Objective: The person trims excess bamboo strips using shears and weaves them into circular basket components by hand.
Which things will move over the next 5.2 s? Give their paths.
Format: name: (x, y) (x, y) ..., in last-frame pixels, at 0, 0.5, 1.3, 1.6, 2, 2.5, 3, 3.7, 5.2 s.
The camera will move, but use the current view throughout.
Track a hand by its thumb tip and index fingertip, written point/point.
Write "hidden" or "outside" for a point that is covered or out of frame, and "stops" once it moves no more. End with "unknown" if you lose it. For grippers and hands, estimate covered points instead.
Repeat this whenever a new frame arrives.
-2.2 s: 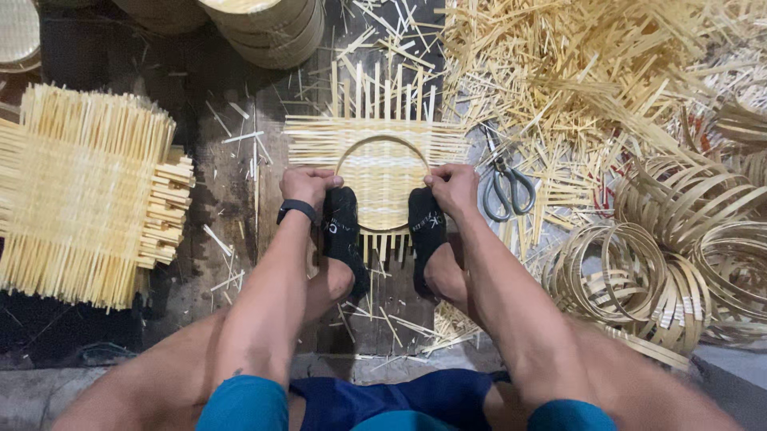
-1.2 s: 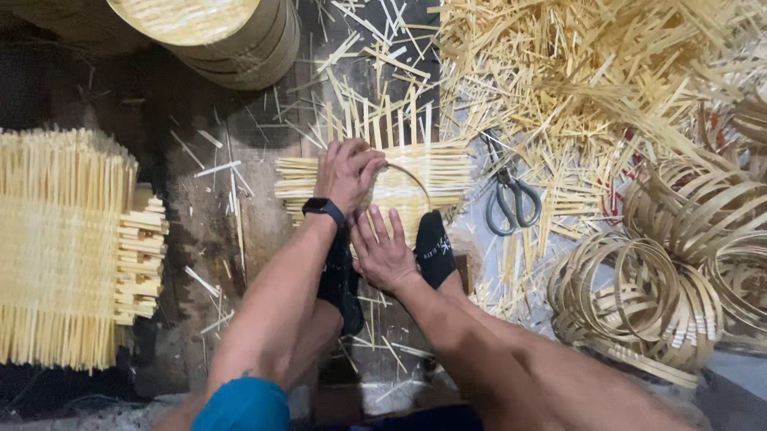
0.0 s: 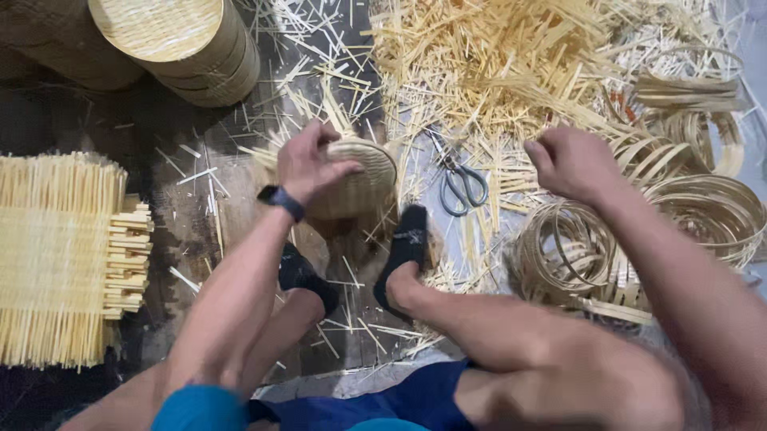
woven bamboo basket piece: (350, 176) (346, 211) (351, 212) (352, 210) (350, 210) (355, 214) (356, 220) (351, 217) (346, 218)
round dark wooden mold: (350, 198) (343, 205) (351, 208) (351, 206) (352, 207) (356, 211) (356, 216) (353, 214) (346, 218)
metal shears: (457, 175) (453, 185) (441, 226) (405, 200) (405, 199) (411, 206) (410, 196) (408, 192) (411, 199)
left hand: (358, 166)/(333, 144) (313, 222)/(310, 209) (375, 234)/(364, 187) (372, 226)/(348, 193) (370, 231)/(360, 202) (374, 237)/(369, 206) (371, 243)/(371, 213) (381, 230)/(340, 193) (356, 243)/(359, 202)
right hand: (523, 153)/(535, 164) (458, 217)/(470, 199) (443, 239)/(453, 220) (410, 212)/(426, 192) (411, 210)/(429, 192) (414, 217)/(434, 202) (423, 200)/(435, 191) (423, 206)/(433, 186) (425, 197)/(430, 191)

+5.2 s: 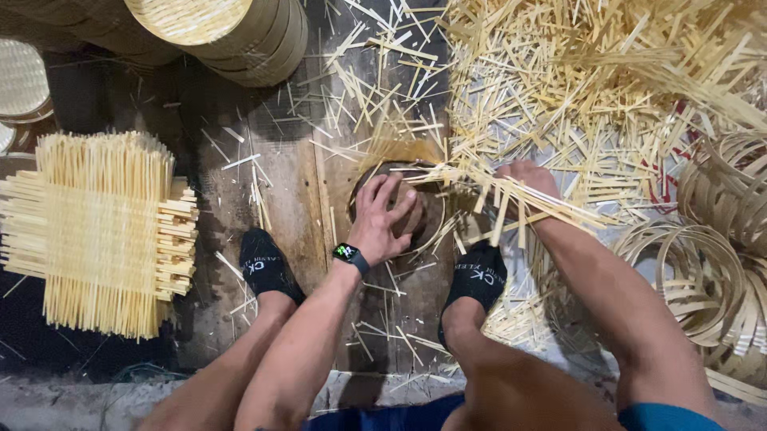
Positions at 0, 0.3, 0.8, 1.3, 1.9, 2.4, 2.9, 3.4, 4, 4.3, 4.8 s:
woven bamboo basket piece: (399, 208) (400, 209) (400, 209) (394, 211) (400, 209) (404, 213) (423, 214) (421, 210) (415, 202) (412, 202) (428, 199)
round dark wooden mold: (399, 210) (400, 210) (400, 209) (396, 210) (401, 210) (405, 215) (420, 217) (416, 211) (411, 200) (411, 199) (434, 193)
metal shears: (477, 189) (471, 190) (476, 183) (473, 191) (455, 180) (553, 174) (582, 201) stops
left hand: (408, 237)/(415, 194) (402, 239)/(418, 197) (420, 232)/(402, 174) (426, 232)/(404, 177) (409, 248)/(430, 198) (400, 193)/(379, 167) (420, 181)/(409, 168) (379, 188)/(373, 186) (384, 224)/(391, 221) (389, 226)/(392, 223) (410, 193)/(403, 174)
right hand: (495, 187)/(503, 179) (486, 191)/(498, 179) (490, 193)/(500, 176) (479, 196)/(486, 177) (474, 191)/(495, 178) (526, 190)/(566, 196) (460, 202)/(462, 203) (455, 217)/(461, 223) (452, 221)/(454, 231) (447, 220)/(447, 232) (428, 213)/(454, 189)

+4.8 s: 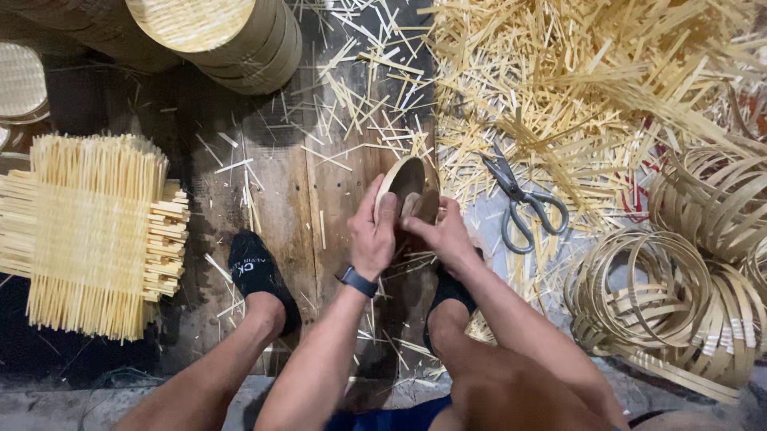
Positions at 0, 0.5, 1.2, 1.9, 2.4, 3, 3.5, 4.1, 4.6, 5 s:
woven bamboo basket piece: (401, 201) (361, 208) (275, 11) outside outside stops
round dark wooden mold: (412, 201) (493, 200) (517, 200) (514, 195) (402, 183) (393, 170) (393, 170) hidden hidden hidden
square woven bamboo mat: (89, 236) (89, 236) (89, 236) (89, 236) (89, 236) (68, 210) (84, 202) (381, 167) (398, 176) (394, 172)
left hand: (388, 200)/(382, 183) (320, 180)/(322, 190) (282, 104)/(289, 93) (215, 47)/(220, 19) (352, 164)/(358, 155) (158, 201)/(161, 175) (104, 189)/(104, 175) (399, 243)/(414, 226) (375, 203)/(351, 177) (378, 201)/(352, 175)
right hand: (406, 220)/(432, 199) (493, 218)/(530, 185) (499, 215)/(554, 183) (497, 211)/(553, 177) (454, 175)/(437, 177) (447, 205)/(441, 210) (448, 205)/(441, 210) (482, 201)/(460, 201) (480, 208)/(496, 193) (424, 208)/(443, 179)

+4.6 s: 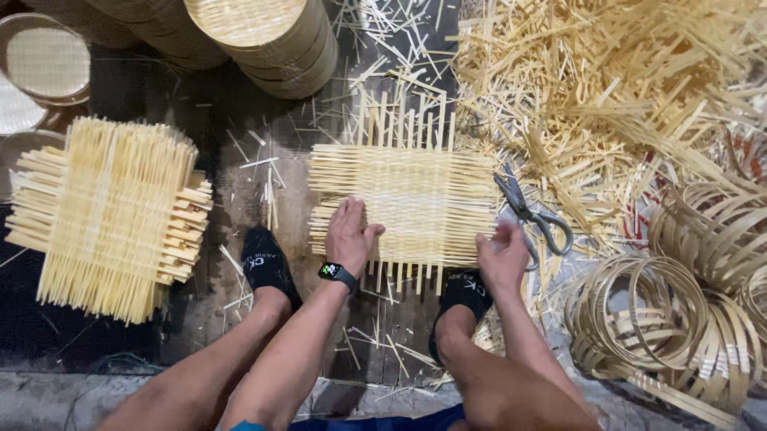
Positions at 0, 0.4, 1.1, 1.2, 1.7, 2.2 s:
square woven bamboo mat: (404, 201) (399, 197) (395, 179) stops
curved bamboo strip: hidden hidden hidden hidden outside (521, 222)
left hand: (381, 226)/(359, 199) (383, 224)/(360, 197) (404, 243)/(414, 207) (401, 244)/(411, 205) (419, 219)/(412, 185) (491, 198)/(509, 190)
right hand: (482, 237)/(498, 224) (428, 233)/(448, 208) (642, 283)/(673, 269) (730, 325)/(766, 328) outside (542, 268)/(558, 242)

